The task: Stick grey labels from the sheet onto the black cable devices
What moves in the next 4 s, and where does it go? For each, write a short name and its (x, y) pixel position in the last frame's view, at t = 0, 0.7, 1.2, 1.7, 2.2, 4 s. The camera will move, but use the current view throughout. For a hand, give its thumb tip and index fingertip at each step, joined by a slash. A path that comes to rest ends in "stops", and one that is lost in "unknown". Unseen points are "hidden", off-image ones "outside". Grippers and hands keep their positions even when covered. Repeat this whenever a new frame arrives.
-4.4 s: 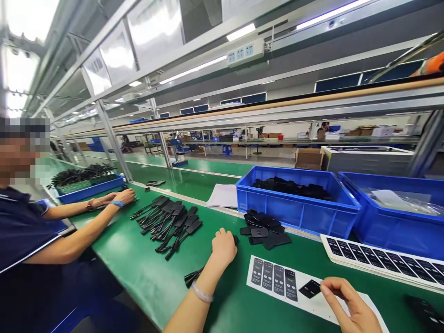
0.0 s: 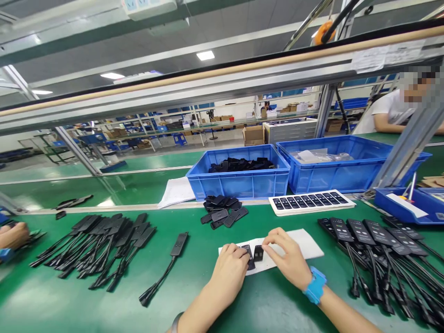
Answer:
white label backing sheet: (271, 252) (266, 245) (266, 245) (266, 245) (266, 245) (257, 246)
black cable device: (178, 250) (205, 231) (257, 263) (263, 267) (264, 267) (329, 232)
grey label: (258, 253) (267, 242) (266, 253) (264, 259) (265, 259) hidden
left hand: (246, 263)/(252, 265) (211, 228)/(206, 218) (265, 276)/(256, 244) (267, 280)/(261, 250) (268, 273)/(262, 250) (274, 296)/(277, 263)
right hand: (265, 243)/(265, 248) (275, 236)/(277, 239) (270, 239)/(272, 244) (264, 247)/(266, 247) (264, 247)/(268, 248) (321, 234)/(315, 222)

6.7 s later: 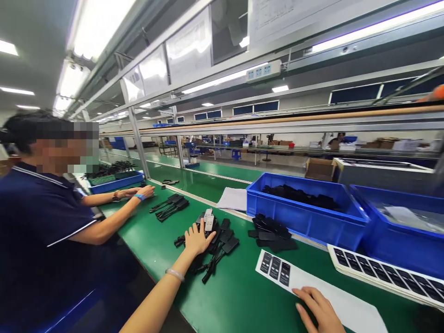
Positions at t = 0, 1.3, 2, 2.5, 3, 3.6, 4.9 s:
white label backing sheet: hidden (325, 294) (320, 279) stops
black cable device: hidden (240, 257) (239, 249) (275, 278) (298, 294) (303, 298) (298, 291)
grey label: (285, 273) (297, 277) (320, 273) (314, 285) (307, 288) (304, 292) (298, 285)
left hand: (214, 232)/(201, 219) (286, 292)/(296, 299) (250, 258)/(248, 249) (287, 268)/(284, 271) (308, 314)/(300, 289) (307, 315)/(305, 292) (301, 289)/(299, 285)

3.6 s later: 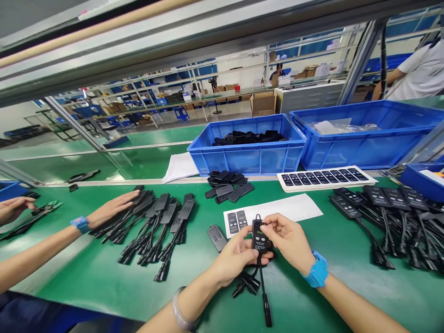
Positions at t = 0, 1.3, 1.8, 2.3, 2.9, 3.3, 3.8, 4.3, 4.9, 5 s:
white label backing sheet: (273, 214) (273, 214) (273, 214) (273, 214) (309, 249) (308, 243) (285, 235) stops
black cable device: (259, 245) (254, 241) (266, 228) (352, 208) (345, 207) stops
black cable device: (220, 242) (220, 242) (220, 242) (220, 242) (220, 242) (220, 242) (224, 245) (235, 234) (265, 246) (265, 246)
grey label: (260, 237) (253, 234) (263, 219) (298, 211) (342, 202) stops
grey label: (242, 219) (242, 219) (242, 219) (242, 219) (242, 219) (257, 227) (272, 217) (264, 222) (265, 238) (265, 238)
left hand: (265, 254)/(262, 230) (258, 233)/(257, 227) (260, 238)/(263, 224) (267, 254)/(272, 246) (246, 238)/(255, 232) (243, 236)/(253, 232) (223, 219)/(224, 216) (238, 234)/(237, 212) (268, 256)/(265, 229) (269, 258)/(266, 230)
right hand: (261, 227)/(262, 225) (257, 236)/(250, 216) (263, 231)/(260, 201) (340, 202)/(335, 193) (266, 229)/(258, 209) (263, 221)/(259, 222) (274, 212)/(273, 205) (273, 216)/(274, 210) (267, 220)/(274, 216) (266, 221)/(273, 218)

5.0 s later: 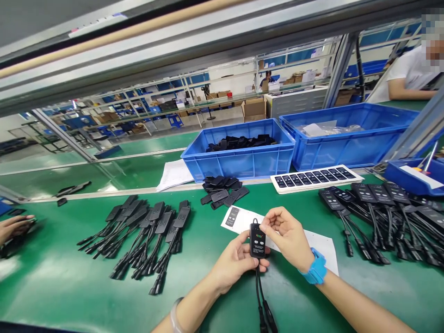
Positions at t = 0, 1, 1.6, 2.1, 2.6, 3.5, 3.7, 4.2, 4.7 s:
white label backing sheet: (279, 236) (279, 236) (279, 236) (279, 236) (280, 236) (265, 221) (259, 219) stops
black cable device: (257, 249) (262, 249) (249, 243) (254, 235) (335, 209) (336, 205) stops
black cable device: (180, 220) (180, 220) (180, 220) (180, 220) (180, 220) (180, 220) (181, 220) (238, 236) (257, 245)
grey label: (258, 240) (262, 242) (248, 235) (251, 228) (284, 217) (333, 201) stops
grey label: (232, 216) (232, 216) (232, 216) (232, 216) (232, 216) (241, 224) (257, 224) (259, 228) (257, 237)
left hand: (265, 261)/(262, 233) (266, 259)/(265, 233) (249, 234)/(249, 224) (241, 226)/(251, 216) (286, 301)/(278, 243) (266, 264)/(263, 229) (202, 221)/(201, 206) (247, 234)/(242, 226) (263, 256)/(257, 232)
right hand: (261, 224)/(267, 220) (262, 227)/(264, 219) (250, 241)/(244, 220) (251, 239)/(250, 209) (314, 200)/(311, 191) (256, 230)/(249, 228) (265, 221)/(266, 221) (266, 219)/(265, 222) (258, 226)/(256, 225)

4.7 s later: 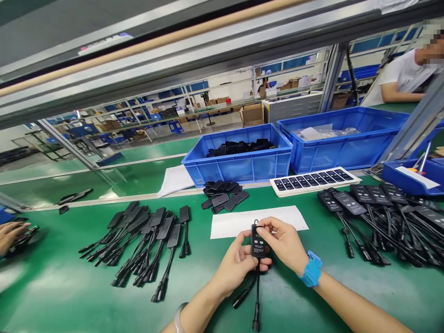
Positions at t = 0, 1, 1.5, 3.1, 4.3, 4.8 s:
black cable device: (258, 248) (258, 249) (250, 240) (338, 209) hidden hidden
grey label: (258, 240) (258, 242) (250, 234) (333, 204) hidden hidden
left hand: (264, 259)/(258, 235) (264, 252)/(258, 239) (253, 237)/(250, 229) (229, 216)/(234, 215) unknown
right hand: (258, 229)/(257, 229) (258, 230)/(261, 213) (254, 239)/(243, 226) unknown

